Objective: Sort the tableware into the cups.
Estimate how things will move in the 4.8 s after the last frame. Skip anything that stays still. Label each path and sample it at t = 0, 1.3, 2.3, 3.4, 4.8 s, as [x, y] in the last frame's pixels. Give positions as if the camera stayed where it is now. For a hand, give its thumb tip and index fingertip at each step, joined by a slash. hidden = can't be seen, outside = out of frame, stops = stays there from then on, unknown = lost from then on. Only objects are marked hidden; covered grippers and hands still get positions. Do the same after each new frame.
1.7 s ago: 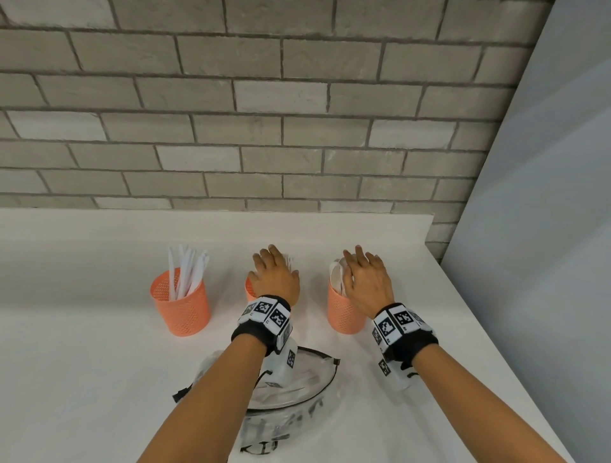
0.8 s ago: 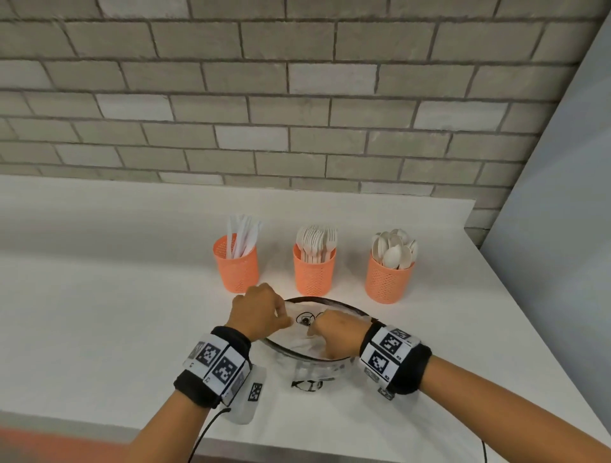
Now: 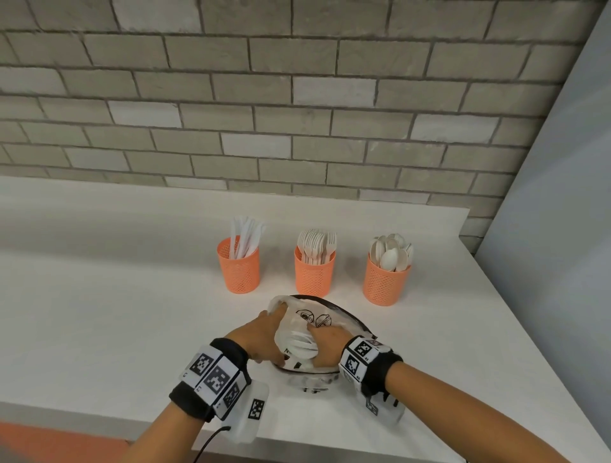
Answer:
clear plastic zip bag: [313, 344] [311, 335] stops
bunch of white plastic cutlery: [300, 344] [310, 297] [363, 228] [369, 242] [376, 261]
left hand: [282, 364]/[289, 300] [265, 320]/[269, 295] [338, 262]/[363, 262] [363, 217]/[355, 221] [364, 212]/[367, 218]
right hand: [313, 358]/[311, 332] [301, 314]/[297, 308] [341, 218]/[347, 225] [368, 266]/[369, 253] [378, 274]/[384, 265]

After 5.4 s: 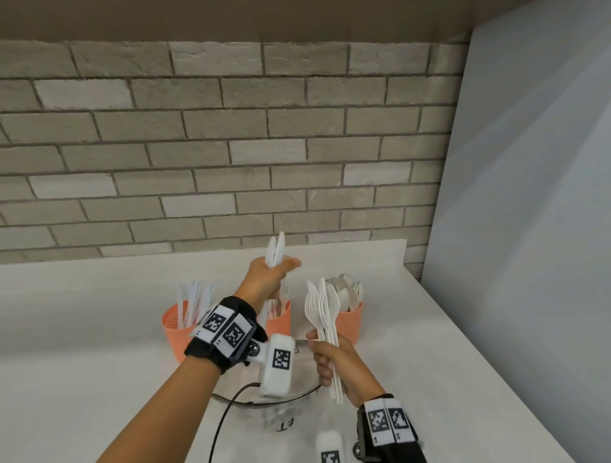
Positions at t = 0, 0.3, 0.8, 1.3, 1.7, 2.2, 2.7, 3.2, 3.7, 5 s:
bunch of white plastic cutlery: [327, 329] [328, 335] [324, 324] [323, 323] [321, 334] [321, 338] [326, 328] [316, 328] [314, 323] [300, 325]
bunch of white plastic knives: [275, 263] [287, 282] [290, 268] [247, 250] [285, 282] [289, 280] [283, 274] [268, 273] [190, 250] [196, 299]
left hand: [296, 259]/[297, 264] [314, 286]/[311, 291] [313, 266]/[303, 276] [238, 226]/[256, 233] [314, 287]/[301, 293] [316, 286]/[302, 291] [312, 275]/[301, 281] [278, 258]/[293, 268] [202, 228]/[201, 244] [189, 283]/[178, 277]
right hand: [309, 343]/[307, 339] [309, 340]/[302, 333] [307, 327]/[298, 322] [307, 327]/[297, 322] [304, 339]/[294, 336] [309, 334]/[292, 335] [313, 320]/[307, 322] [300, 322]/[290, 325] [300, 311]/[300, 323] [300, 313]/[283, 318]

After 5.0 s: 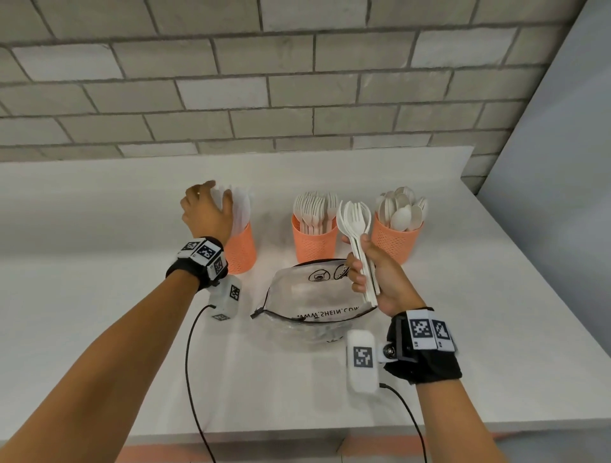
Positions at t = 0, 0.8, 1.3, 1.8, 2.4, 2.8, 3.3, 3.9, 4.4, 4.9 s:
bunch of white plastic cutlery: [359, 246] [376, 232] [381, 236] [406, 239] [395, 235] [393, 245] [386, 254] [394, 240] [396, 243] [423, 237]
bunch of white plastic forks: hidden [358, 224] [352, 236] [333, 221] [366, 235] [357, 249] [353, 249] [335, 233] [371, 238] [315, 205]
left hand: [225, 192]/[211, 184] [366, 220]/[379, 238] [359, 227]/[375, 231] [355, 214]/[354, 225] [399, 234]/[389, 249] [393, 239]/[385, 253] [383, 247]/[382, 252] [358, 219]/[362, 226] [409, 235]/[396, 248] [334, 192]/[335, 200]
right hand: [360, 233]/[339, 238] [376, 234]/[365, 231] [377, 240]/[364, 245] [394, 242]/[394, 251] [388, 243]/[373, 234] [385, 247]/[372, 245] [383, 259]/[369, 247] [393, 249]/[396, 218] [382, 251]/[374, 228] [414, 244]/[410, 235]

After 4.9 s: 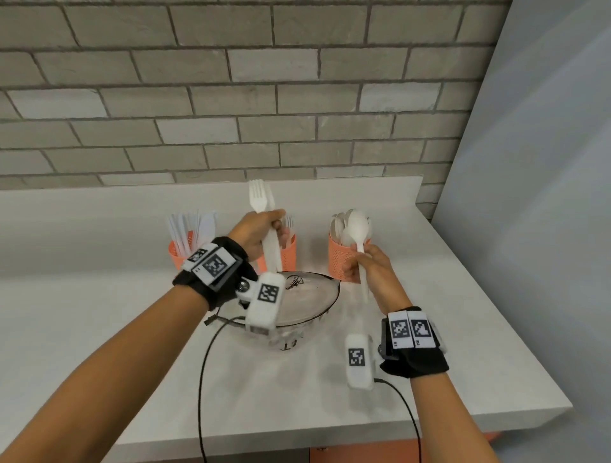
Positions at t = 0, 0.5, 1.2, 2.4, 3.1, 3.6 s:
bunch of white plastic cutlery: [361, 248] [388, 182] [360, 214] hidden hidden hidden
bunch of white plastic forks: [265, 221] [222, 190] [239, 193] [275, 224] hidden hidden
left hand: [283, 211]/[282, 216] [230, 174]/[234, 180] [240, 177]/[250, 186] [273, 206]/[265, 200] [286, 216]/[268, 215] [299, 217]/[278, 216]
right hand: [354, 255]/[349, 247] [380, 186]/[383, 177] [353, 206]/[361, 188] [339, 222]/[346, 206] [341, 221]/[344, 206] [333, 220]/[335, 203]

